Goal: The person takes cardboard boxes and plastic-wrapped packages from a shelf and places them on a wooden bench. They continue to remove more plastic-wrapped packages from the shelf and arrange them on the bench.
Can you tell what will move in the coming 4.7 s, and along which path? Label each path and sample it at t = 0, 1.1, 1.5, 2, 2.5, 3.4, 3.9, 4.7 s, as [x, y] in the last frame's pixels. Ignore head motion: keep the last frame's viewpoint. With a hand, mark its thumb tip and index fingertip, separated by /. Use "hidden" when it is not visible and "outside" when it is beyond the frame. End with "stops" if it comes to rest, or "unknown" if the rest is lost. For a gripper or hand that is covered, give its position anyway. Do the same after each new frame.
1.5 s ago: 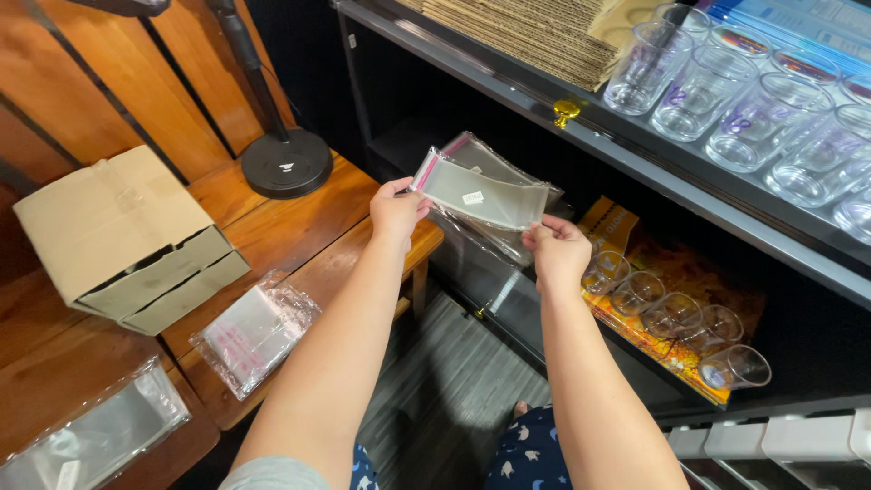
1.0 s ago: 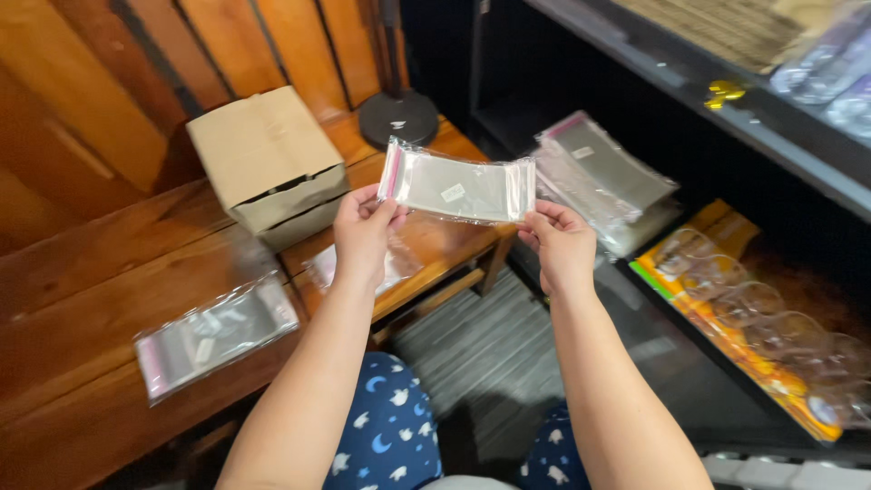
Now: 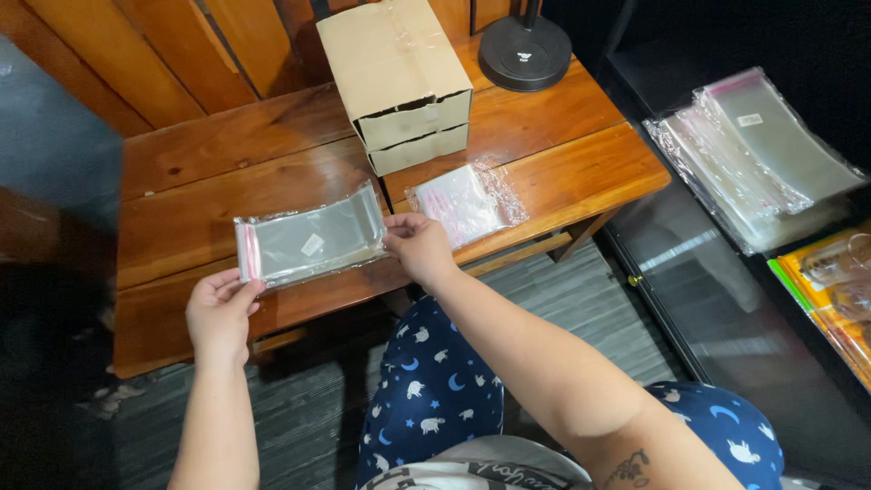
pack of clear bags with pink strip: [312, 241] [315, 243] [344, 227] stops
pack of clear bags with pink strip: [778, 137] [778, 137] [778, 137] [778, 137] [778, 137] [769, 146] [763, 153] [713, 171]
left hand: [259, 281]/[238, 272] [262, 290]/[246, 277] [257, 270]/[243, 260] [538, 131]/[538, 126] [664, 122]/[655, 110] [686, 115]/[678, 102] [680, 116]/[668, 111] [637, 141]/[630, 126]
right hand: [382, 239]/[382, 223] [389, 256]/[387, 229] [424, 226]/[419, 215] [745, 205]/[753, 195] [770, 196]/[788, 197] [787, 199]/[791, 208] [790, 210]/[795, 216] [758, 225]/[770, 223]

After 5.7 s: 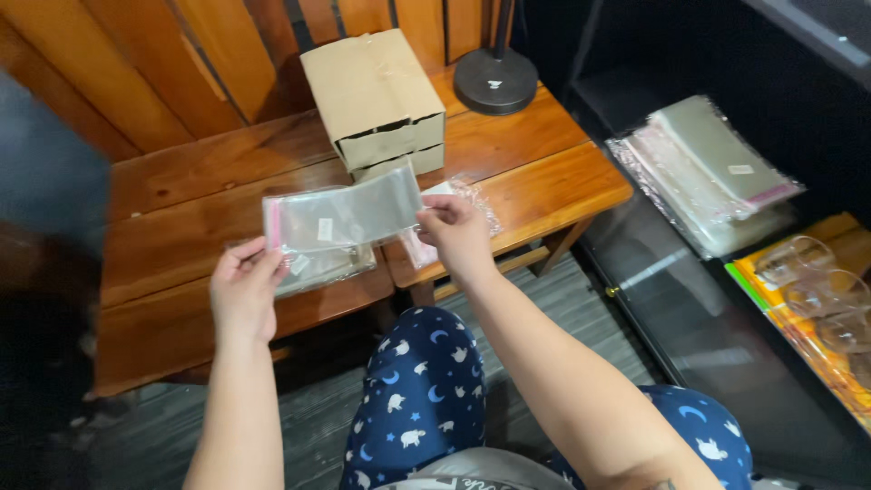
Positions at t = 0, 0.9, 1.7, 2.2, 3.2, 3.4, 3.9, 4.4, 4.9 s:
pack of clear bags with pink strip: [343, 215] [298, 257] [298, 257] [329, 234] stops
left hand: [280, 252]/[263, 240] [240, 292]/[226, 284] [241, 294]/[228, 286] [240, 250]/[226, 239] [648, 132]/[647, 123] [658, 134]/[640, 114] [660, 145]/[643, 118] [658, 147]/[643, 121] [649, 131]/[641, 121]
right hand: [418, 213]/[424, 201] [369, 251]/[369, 241] [370, 270]/[366, 241] [440, 216]/[440, 204] [741, 216]/[759, 217] [732, 212]/[753, 217] [733, 214]/[742, 215] stops

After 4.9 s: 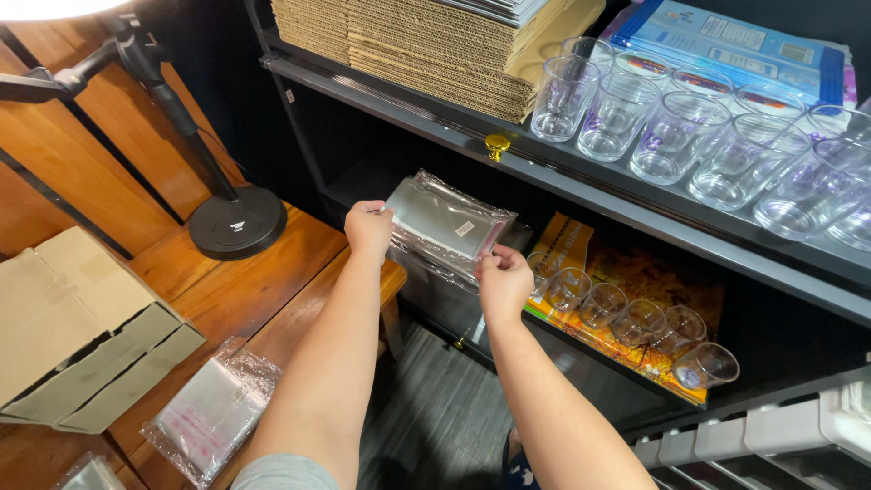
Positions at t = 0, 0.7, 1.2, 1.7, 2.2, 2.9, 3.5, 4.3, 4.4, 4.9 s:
pack of clear bags with pink strip: [444, 220] [394, 252] [223, 384] outside outside outside outside stops
left hand: [390, 213]/[381, 206] [330, 247]/[319, 238] [132, 456]/[111, 450] outside outside outside outside [313, 250]/[309, 246] [345, 235]/[341, 232] [399, 214]/[385, 201]
right hand: [487, 256]/[491, 250] [452, 284]/[456, 273] [316, 365]/[312, 350] [134, 471]/[131, 453] [131, 486]/[131, 465] outside/[130, 485] outside/[135, 478] [489, 262]/[490, 255] [498, 260]/[501, 252] [494, 254]/[501, 250]

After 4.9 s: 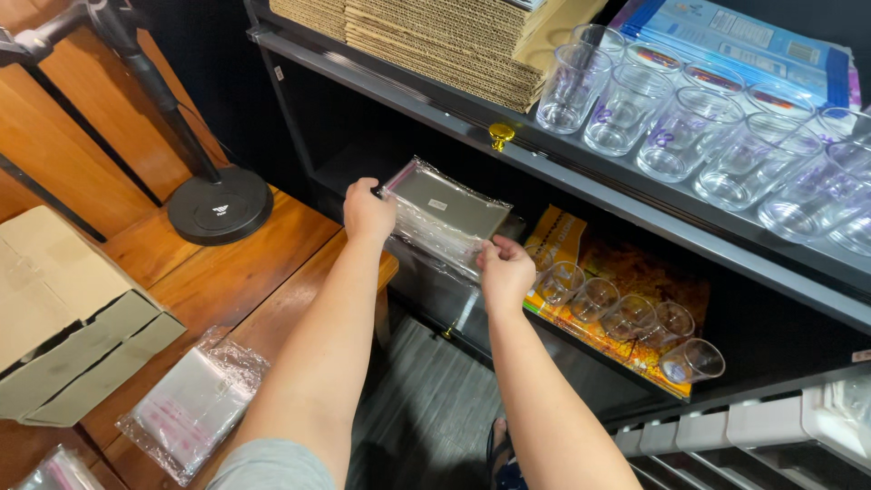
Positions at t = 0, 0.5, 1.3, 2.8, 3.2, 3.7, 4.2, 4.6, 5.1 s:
pack of clear bags with pink strip: [448, 204] [448, 208] [437, 225] [199, 321] [9, 473] outside outside outside outside
left hand: [391, 200]/[377, 186] [404, 206]/[383, 193] [372, 220]/[362, 218] [75, 384]/[57, 380] outside outside outside outside outside
right hand: [486, 243]/[493, 239] [488, 242]/[488, 242] [480, 259]/[482, 259] [302, 336]/[309, 326] [142, 432]/[152, 415] [97, 488]/[100, 473] outside/[108, 472] outside/[110, 476] [171, 434]/[168, 419]

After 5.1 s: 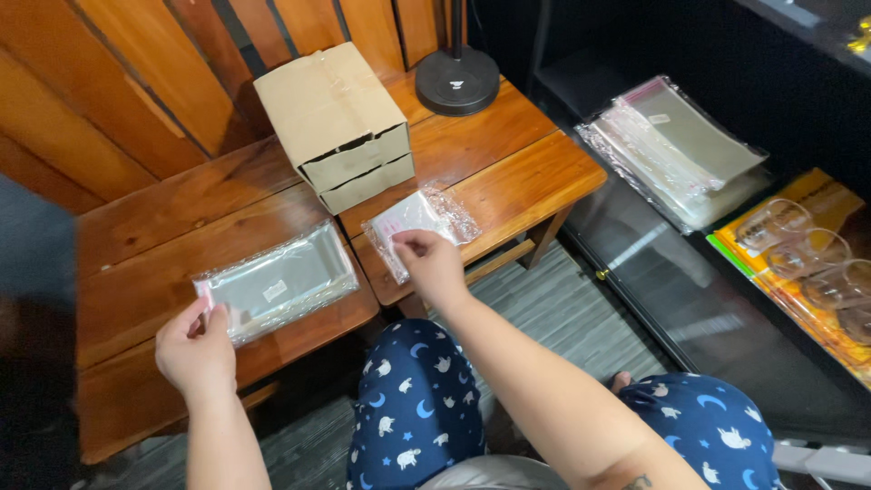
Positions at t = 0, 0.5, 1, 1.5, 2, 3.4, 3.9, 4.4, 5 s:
pack of clear bags with pink strip: [690, 133] [690, 133] [690, 133] [684, 137] [674, 144] [653, 167] [644, 175] [612, 180] [505, 178]
left hand: [223, 309]/[203, 302] [451, 179]/[450, 167] [587, 136]/[587, 129] [626, 126]/[600, 101] [615, 128]/[599, 111] [612, 134]/[588, 118] [597, 141]/[574, 136] [567, 162]/[549, 150] [456, 191]/[434, 177]
right hand: [396, 247]/[394, 236] [621, 196]/[623, 188] [708, 199]/[718, 192] [698, 199]/[710, 195] [705, 196]/[704, 194] [654, 228]/[660, 231] [679, 227]/[689, 231] [660, 229]/[669, 227] [574, 215]/[582, 208]

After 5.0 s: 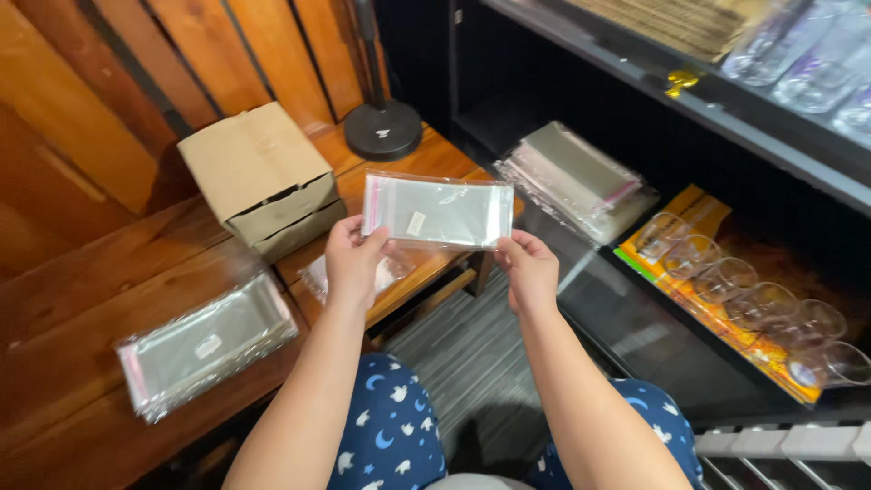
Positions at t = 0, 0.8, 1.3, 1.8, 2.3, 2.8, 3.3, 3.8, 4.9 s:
pack of clear bags with pink strip: [437, 212] [213, 322] [222, 336] [224, 341] [224, 341] [224, 327] stops
left hand: [387, 228]/[366, 216] [124, 381]/[116, 380] [148, 392]/[123, 390] [144, 397]/[126, 392] [142, 400]/[117, 397] [340, 264]/[336, 256] [501, 185]/[500, 179] [545, 164]/[516, 142] [533, 162]/[515, 156]
right hand: [498, 240]/[506, 233] [283, 303]/[286, 291] [286, 314]/[287, 302] [287, 318]/[287, 306] [289, 321]/[289, 309] [451, 240]/[451, 231] [604, 225]/[610, 221] [606, 221]/[617, 220] [609, 226]/[609, 225]

